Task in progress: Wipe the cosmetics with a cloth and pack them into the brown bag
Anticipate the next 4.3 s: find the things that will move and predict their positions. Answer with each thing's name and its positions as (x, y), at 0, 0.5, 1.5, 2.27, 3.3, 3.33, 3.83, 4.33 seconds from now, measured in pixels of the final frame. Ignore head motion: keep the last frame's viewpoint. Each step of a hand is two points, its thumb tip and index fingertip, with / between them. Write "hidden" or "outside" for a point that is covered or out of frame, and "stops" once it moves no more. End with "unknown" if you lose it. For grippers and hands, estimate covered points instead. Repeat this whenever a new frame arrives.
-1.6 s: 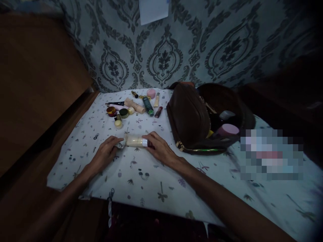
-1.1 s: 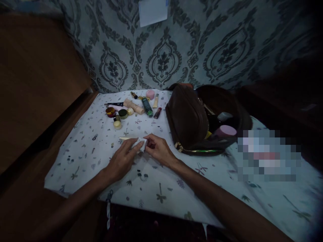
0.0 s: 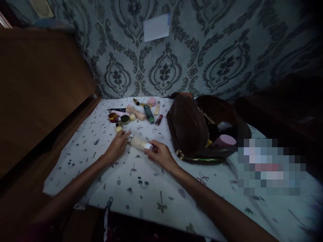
cream tube with white cap: (140, 144) (136, 140) (138, 148) (136, 138) (138, 152) (138, 152) (155, 139) (151, 143)
small white cloth: (129, 138) (147, 147) (128, 140) (123, 137) (131, 151) (131, 151) (135, 143) (133, 146)
left hand: (128, 139)/(133, 132) (141, 152)/(151, 144) (133, 139)/(130, 139) (128, 125)/(129, 132) (132, 128)/(135, 139) (131, 127)/(135, 138) (145, 145)/(141, 135) (136, 135)/(137, 143)
right hand: (144, 150)/(144, 145) (148, 153)/(145, 142) (144, 145)/(146, 150) (146, 145)/(145, 150) (138, 168)/(133, 149) (138, 167)/(133, 148) (145, 148)/(147, 142) (144, 148)/(144, 143)

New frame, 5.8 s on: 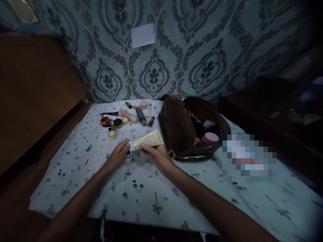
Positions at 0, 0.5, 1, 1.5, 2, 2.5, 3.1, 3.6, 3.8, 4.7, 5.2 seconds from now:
cream tube with white cap: (147, 141) (146, 143) (208, 149) outside (271, 88) (215, 94) (191, 97) (181, 97) (180, 98) hidden hidden
small white cloth: (129, 151) (126, 151) (165, 150) (227, 163) (203, 151) (195, 151) (196, 151) (195, 153) (196, 152) (193, 153) (193, 153)
left hand: (133, 144)/(133, 148) (136, 151)/(132, 144) (181, 155)/(171, 143) (245, 172)/(233, 160) (201, 150)/(210, 139) (191, 149)/(199, 141) (190, 143)/(195, 143) (190, 143)/(194, 142) (189, 143)/(194, 143) (187, 144)/(191, 145) (185, 144)/(189, 145)
right hand: (141, 144)/(142, 143) (146, 143)/(143, 145) (234, 170)/(217, 129) (279, 179)/(260, 152) (277, 105)/(268, 114) (223, 98)/(222, 93) (193, 97)/(187, 93) (182, 98)/(180, 93) (180, 99)/(179, 93) (181, 101)/(175, 100) (177, 103)/(177, 99)

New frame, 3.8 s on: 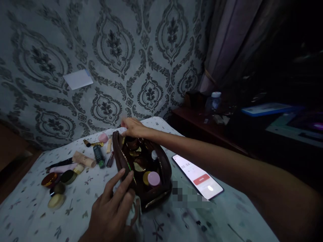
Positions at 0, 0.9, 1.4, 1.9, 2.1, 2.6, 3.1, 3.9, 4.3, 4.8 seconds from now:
small white cloth: (134, 212) (132, 214) (133, 212) (132, 214) (133, 213) (133, 213) (133, 213) (90, 220) hidden hidden
left hand: (126, 199)/(133, 195) (124, 200)/(131, 198) (124, 201)/(130, 199) (125, 200)/(131, 198) (126, 201)/(131, 199) (128, 199)/(131, 202) (129, 198)/(130, 201) (84, 189)/(86, 189) (100, 226)/(101, 202) (82, 197)/(85, 198)
right hand: (122, 134)/(121, 128) (125, 135)/(121, 134) (123, 138)/(123, 132) (123, 136)/(123, 133) (125, 136)/(123, 133) (126, 140)/(125, 137) (130, 144)/(125, 134) (111, 185)/(106, 191) outside (84, 210)/(81, 205)

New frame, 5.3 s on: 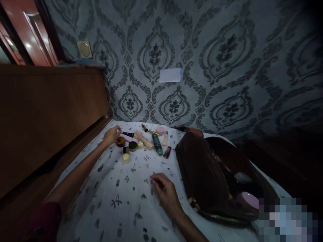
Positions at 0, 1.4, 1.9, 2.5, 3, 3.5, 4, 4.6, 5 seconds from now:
slim black tube: (127, 134) (141, 146) (154, 186) (145, 183) (138, 187) (145, 184) (148, 188) (154, 183) (154, 185)
left hand: (121, 132)/(121, 132) (136, 152)/(137, 149) (153, 193)/(154, 182) (138, 183)/(134, 178) (136, 175)/(133, 176) unknown
right hand: (153, 181)/(150, 181) (154, 180)/(156, 167) (154, 190)/(153, 194) (151, 192)/(153, 198) (149, 200)/(151, 197) (154, 194)/(156, 203) (153, 197)/(154, 196) (157, 190)/(155, 186) (156, 192)/(154, 186)

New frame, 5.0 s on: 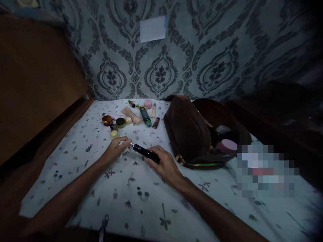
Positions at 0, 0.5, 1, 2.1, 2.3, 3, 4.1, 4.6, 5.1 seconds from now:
small white cloth: (124, 148) (121, 148) (130, 156) hidden hidden hidden (121, 138) (146, 152) (127, 142)
slim black tube: (145, 153) (146, 157) (144, 162) (140, 158) (137, 159) (141, 158) (140, 142) (141, 135) (138, 145)
left hand: (132, 139)/(128, 148) (132, 142)/(132, 142) (137, 142)/(137, 137) (138, 163)/(141, 155) (129, 166)/(131, 160) (142, 163)/(142, 159) (119, 125)/(125, 129) (155, 142)/(146, 138) (134, 127)/(128, 127)
right hand: (146, 157)/(145, 152) (147, 151)/(145, 158) (143, 159)/(142, 159) (147, 156)/(149, 156) (147, 156)/(149, 156) (147, 156)/(148, 154) (150, 151)/(150, 156) (147, 153)/(151, 155) (140, 162)/(148, 162)

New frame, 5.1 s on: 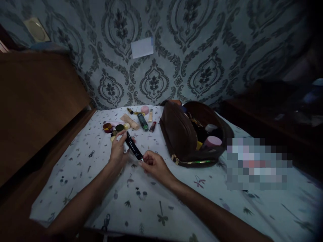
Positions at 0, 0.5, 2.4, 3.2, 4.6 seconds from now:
slim black tube: (134, 147) (132, 147) (146, 152) (296, 166) hidden
left hand: (129, 131)/(125, 132) (128, 133)/(127, 135) (123, 132)/(128, 142) (166, 140)/(168, 126) (187, 139)/(198, 124)
right hand: (136, 162)/(144, 163) (138, 160)/(140, 161) (154, 148)/(154, 149) outside (186, 103)/(179, 104)

